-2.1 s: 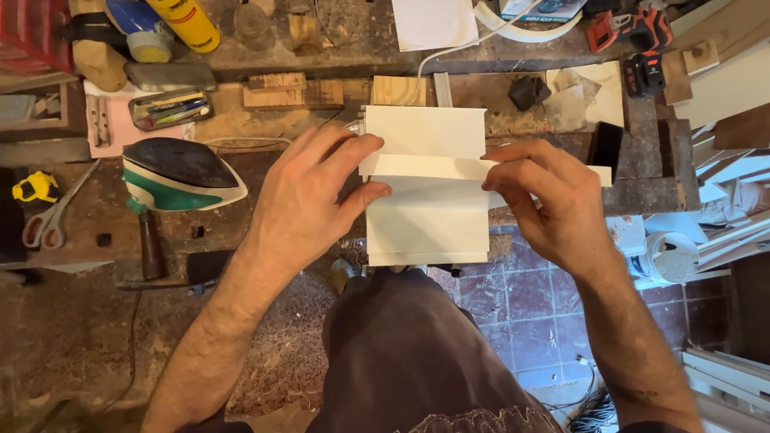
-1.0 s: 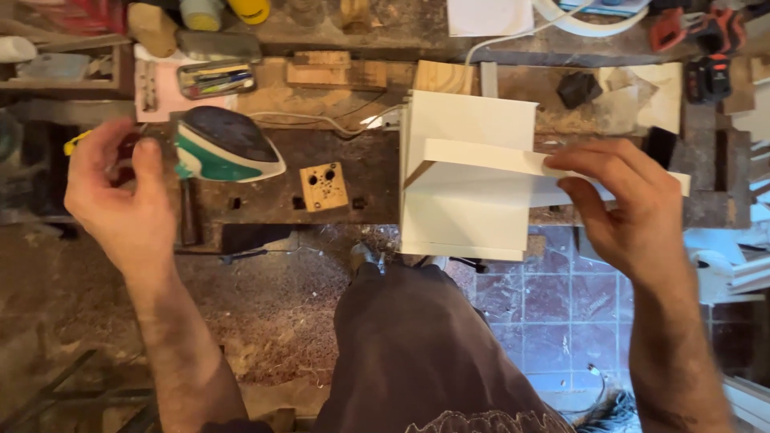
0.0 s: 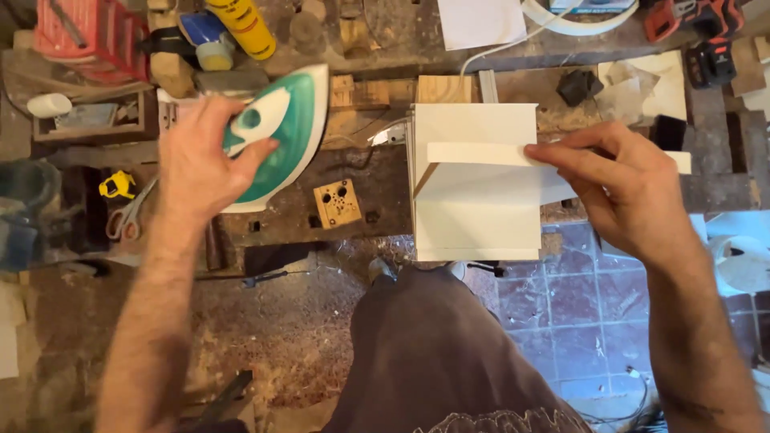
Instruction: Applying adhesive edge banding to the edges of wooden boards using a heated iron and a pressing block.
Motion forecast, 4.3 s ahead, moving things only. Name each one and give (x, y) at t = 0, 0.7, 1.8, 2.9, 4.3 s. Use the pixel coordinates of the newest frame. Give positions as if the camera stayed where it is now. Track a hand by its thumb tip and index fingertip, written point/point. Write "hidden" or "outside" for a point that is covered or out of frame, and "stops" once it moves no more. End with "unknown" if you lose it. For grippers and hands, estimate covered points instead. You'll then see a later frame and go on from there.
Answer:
teal and white clothes iron: (267, 138) (373, 153) (507, 145) (571, 146) (573, 141)
white edge banding strip: (541, 156) (568, 157) (647, 162) hidden hidden
left hand: (274, 137)/(245, 116) (462, 159)/(452, 93) (601, 168)/(605, 108) (702, 169)/(711, 113) (714, 166)/(704, 115)
right hand: (565, 162)/(535, 148) (572, 168)/(556, 153) (673, 182)/(681, 163) (634, 181)/(622, 166) (632, 179)/(625, 158)

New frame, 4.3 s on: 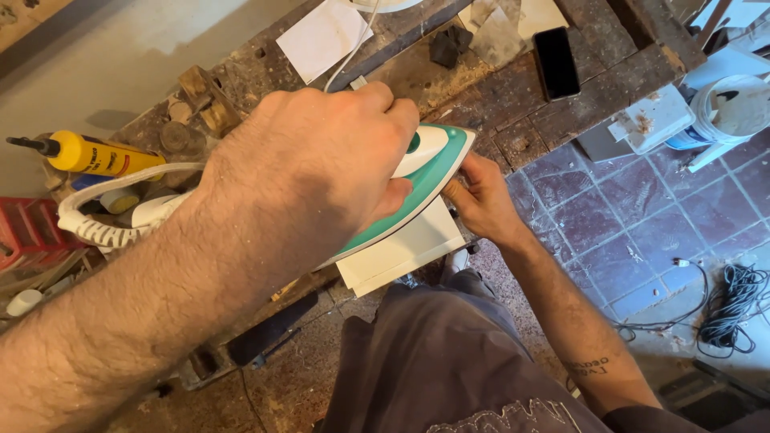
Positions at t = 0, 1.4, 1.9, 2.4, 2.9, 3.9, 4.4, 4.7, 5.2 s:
teal and white clothes iron: (322, 198) (323, 197) (323, 194) (324, 192) (326, 194) (328, 201) (324, 201) (326, 200) (310, 209)
left hand: (411, 189)/(391, 138) (409, 180)/(391, 133) (407, 179)/(388, 133) (409, 179)/(386, 135) (409, 176)/(392, 131) (413, 184)/(390, 144) (414, 189)/(393, 141) (414, 186)/(392, 141) (397, 202)/(373, 148)

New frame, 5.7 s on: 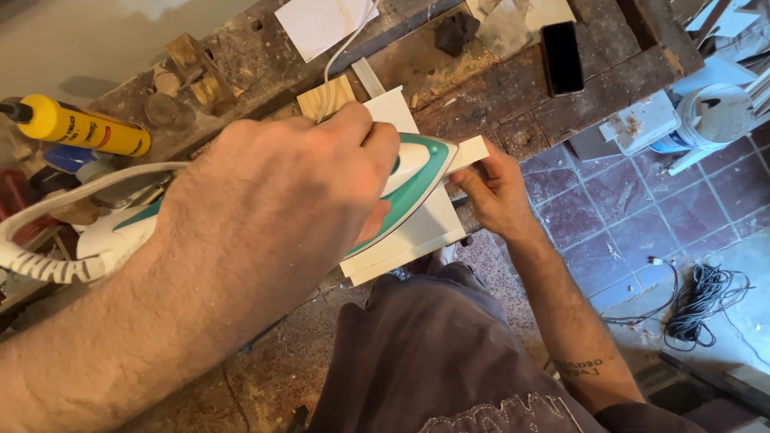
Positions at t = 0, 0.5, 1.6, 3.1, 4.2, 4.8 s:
teal and white clothes iron: (289, 214) (200, 246) (184, 247) (232, 228) (388, 153) (379, 152)
left hand: (383, 218)/(346, 167) (282, 239)/(243, 201) (280, 243)/(232, 197) (336, 222)/(301, 164) (482, 116)/(471, 111) (446, 125)/(478, 99)
right hand: (453, 175)/(444, 157) (451, 170)/(445, 150) (449, 167)/(446, 147) (449, 170)/(446, 146) (461, 165)/(452, 177) (459, 163)/(451, 176)

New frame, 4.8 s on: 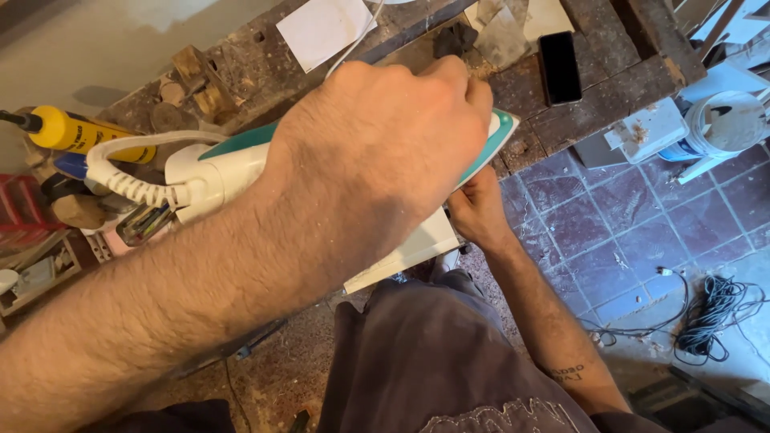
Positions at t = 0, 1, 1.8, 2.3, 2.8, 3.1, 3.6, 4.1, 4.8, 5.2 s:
teal and white clothes iron: (349, 166) (360, 157) (326, 179) (194, 249) (155, 269) (164, 261) (173, 254) (287, 202) (317, 176) (167, 246)
left hand: (413, 140)/(444, 116) (441, 147)/(432, 89) (420, 175)/(410, 131) (293, 255)/(248, 195) (232, 231)/(225, 216) (263, 248)/(227, 189) (279, 251)/(229, 184) (379, 202)/(360, 148) (416, 153)/(408, 129) (269, 232)/(227, 169)
right hand: (444, 173)/(436, 187) (443, 170)/(432, 175) (440, 178)/(434, 181) (437, 181)/(434, 163) (437, 178)/(438, 160) (439, 179)/(440, 155) (436, 178)/(435, 156) (435, 179)/(429, 157) (438, 178)/(431, 181) (437, 176)/(437, 164)

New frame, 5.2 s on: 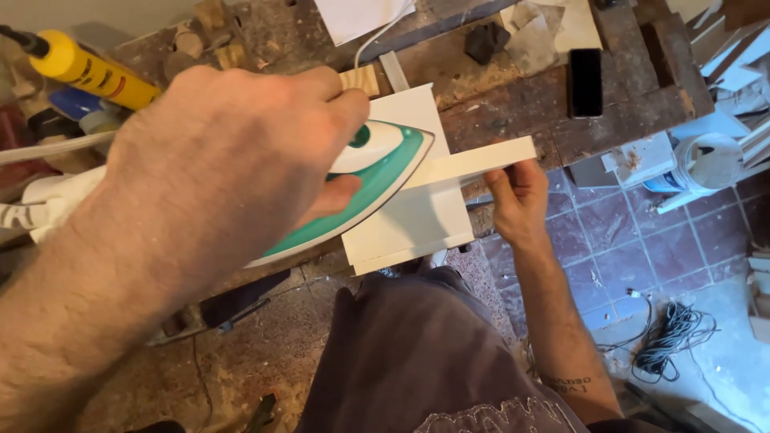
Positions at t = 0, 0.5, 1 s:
teal and white clothes iron: (259, 192) (197, 221) (166, 223)
left hand: (363, 193)/(330, 121) (296, 208)/(267, 135) (189, 214)/(169, 152)

